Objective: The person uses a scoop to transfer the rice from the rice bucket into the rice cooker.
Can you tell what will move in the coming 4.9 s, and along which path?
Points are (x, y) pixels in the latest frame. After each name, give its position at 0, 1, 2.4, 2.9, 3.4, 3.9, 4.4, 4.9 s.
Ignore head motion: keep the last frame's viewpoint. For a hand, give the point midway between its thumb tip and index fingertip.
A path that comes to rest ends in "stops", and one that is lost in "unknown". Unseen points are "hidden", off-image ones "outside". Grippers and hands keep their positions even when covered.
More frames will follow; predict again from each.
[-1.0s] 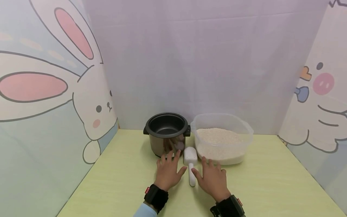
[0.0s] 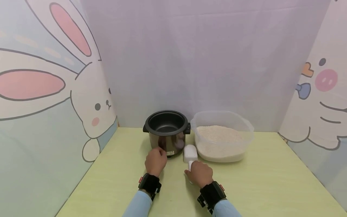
white plastic rice scoop: (190, 156) (192, 157) (194, 158) (192, 149) (195, 123) (210, 114) (218, 122) (222, 123)
left hand: (166, 153) (148, 132) stops
right hand: (192, 172) (199, 175) (205, 168) (207, 160) (210, 139) (221, 127) (226, 130) (227, 133)

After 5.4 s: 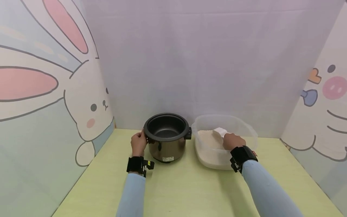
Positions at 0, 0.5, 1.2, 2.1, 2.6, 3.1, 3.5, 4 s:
white plastic rice scoop: (220, 134) (215, 138) (210, 141) (209, 141) (209, 136) (213, 128) (214, 121) (206, 105)
right hand: (228, 144) (222, 145) (219, 147) (218, 144) (220, 140) (223, 135) (224, 128) (215, 113)

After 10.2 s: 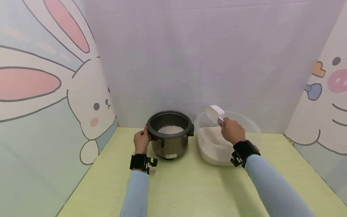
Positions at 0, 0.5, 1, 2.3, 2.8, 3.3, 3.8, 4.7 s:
white plastic rice scoop: (215, 114) (217, 125) (227, 124) (222, 133) (217, 136) (214, 137) (211, 137) (209, 131)
right hand: (224, 125) (225, 133) (232, 135) (229, 140) (226, 140) (222, 140) (219, 141) (219, 135)

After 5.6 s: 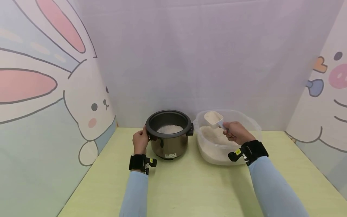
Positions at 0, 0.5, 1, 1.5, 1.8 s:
white plastic rice scoop: (214, 119) (217, 112) (200, 105) (189, 102) (188, 103)
right hand: (223, 125) (226, 118) (209, 112) (201, 111) (198, 112)

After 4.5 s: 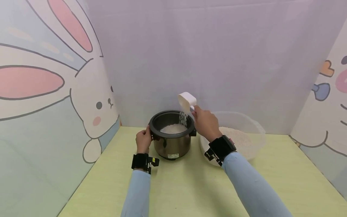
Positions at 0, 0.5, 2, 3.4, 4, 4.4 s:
white plastic rice scoop: (188, 102) (185, 104) (214, 106) (225, 131) (230, 132) (221, 136)
right hand: (195, 112) (194, 113) (220, 116) (233, 138) (236, 140) (228, 143)

